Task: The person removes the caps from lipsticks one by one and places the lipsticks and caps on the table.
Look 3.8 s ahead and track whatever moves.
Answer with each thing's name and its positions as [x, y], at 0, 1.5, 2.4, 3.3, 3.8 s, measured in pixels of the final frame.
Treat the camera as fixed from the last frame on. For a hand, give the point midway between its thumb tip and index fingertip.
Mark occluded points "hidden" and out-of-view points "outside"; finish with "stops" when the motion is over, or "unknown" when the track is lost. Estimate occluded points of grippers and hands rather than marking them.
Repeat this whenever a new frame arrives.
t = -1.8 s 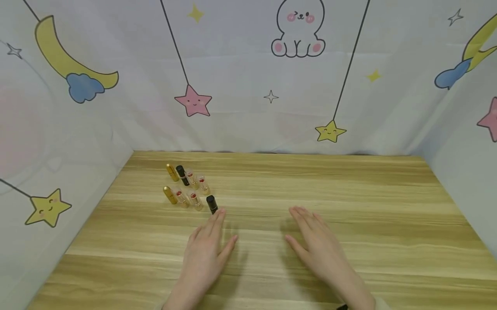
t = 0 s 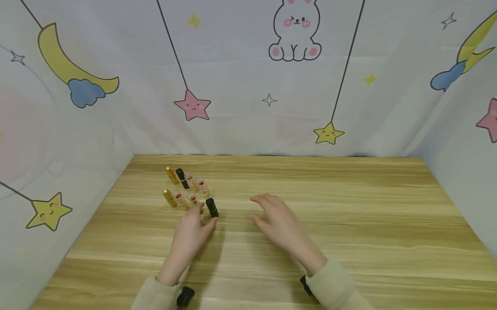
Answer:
right hand: [246, 206] [205, 198] [204, 204] [207, 203] [210, 203]

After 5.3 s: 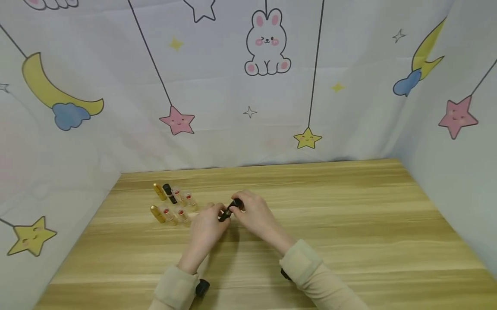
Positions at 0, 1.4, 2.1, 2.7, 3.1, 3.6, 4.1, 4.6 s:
black lipstick tube: [224, 215] [249, 197] [263, 190] [266, 191] stops
black lipstick cap: [237, 204] [268, 192] [280, 189] stops
left hand: [224, 215] [250, 201] [263, 193] [265, 194] [266, 194] [265, 194] stops
right hand: [227, 202] [261, 189] [272, 187] [275, 189] [275, 192] [274, 191] [273, 190] [272, 186]

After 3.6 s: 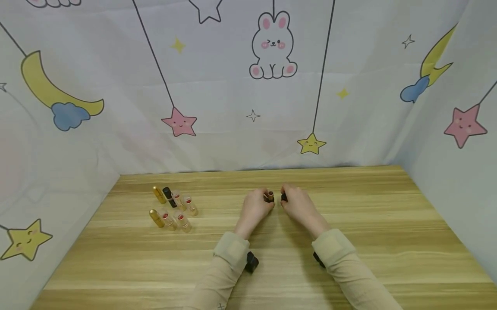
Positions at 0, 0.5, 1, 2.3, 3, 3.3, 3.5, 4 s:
left hand: [268, 200] [267, 200] [264, 200] [237, 202] [205, 215] [197, 219] [192, 225] [182, 235]
right hand: [277, 197] [276, 195] [274, 192] [256, 194] [243, 199] [234, 200] [227, 202] [217, 206]

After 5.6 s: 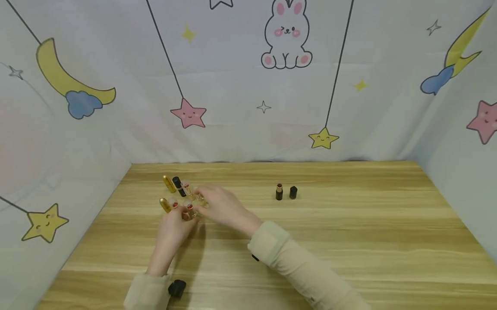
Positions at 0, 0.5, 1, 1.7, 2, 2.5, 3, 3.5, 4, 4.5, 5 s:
gold lipstick with red tip: [190, 213] [188, 213] [188, 212] [189, 212] [190, 212] [197, 212] [204, 212] [209, 210] [218, 209] [223, 208] [227, 207]
clear lipstick cap: [189, 207] [189, 206] [189, 207] [190, 207] [192, 207] [203, 206] [212, 205] [219, 203] [228, 201] [235, 198] [243, 196]
left hand: [191, 215] [191, 216] [188, 215] [187, 216] [189, 215] [195, 217] [203, 214] [212, 208] [219, 209] [222, 209] [226, 209]
right hand: [191, 199] [185, 200] [183, 202] [184, 203] [185, 202] [193, 200] [207, 199] [216, 194] [224, 193] [230, 192] [241, 189]

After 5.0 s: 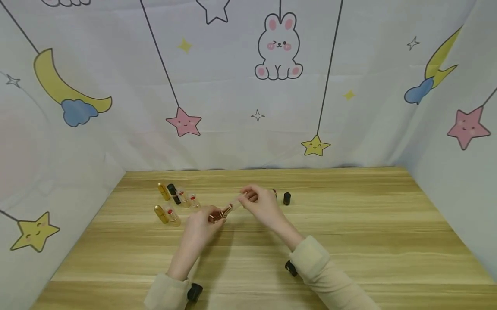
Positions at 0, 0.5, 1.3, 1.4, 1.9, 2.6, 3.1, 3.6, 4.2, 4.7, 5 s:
gold lipstick with red tip: [222, 213] [229, 211] [249, 209] [252, 209] [263, 209] [268, 209] [272, 209] stops
clear lipstick cap: [238, 201] [256, 200] [282, 201] [284, 202] [290, 205] [292, 208] [290, 209] stops
left hand: [221, 215] [227, 213] [247, 213] [250, 213] [261, 213] [266, 213] [268, 213] [269, 213] [269, 213] [269, 212] [262, 212]
right hand: [235, 194] [254, 191] [280, 192] [282, 194] [287, 198] [286, 204] [283, 205] [282, 206] [282, 205] [283, 205] [284, 200]

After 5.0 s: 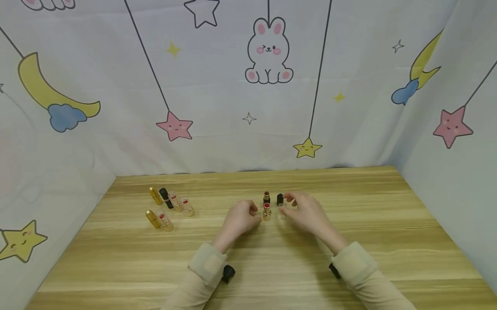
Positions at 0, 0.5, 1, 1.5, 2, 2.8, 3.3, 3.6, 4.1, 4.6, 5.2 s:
left hand: [255, 214] [242, 215] [226, 215] [210, 215] [197, 216] [188, 220] [188, 218] [187, 215] [180, 212] [181, 210] [186, 211]
right hand: [276, 202] [275, 195] [255, 190] [232, 190] [212, 191] [193, 194] [185, 196] [181, 197] [178, 199] [180, 200] [185, 200]

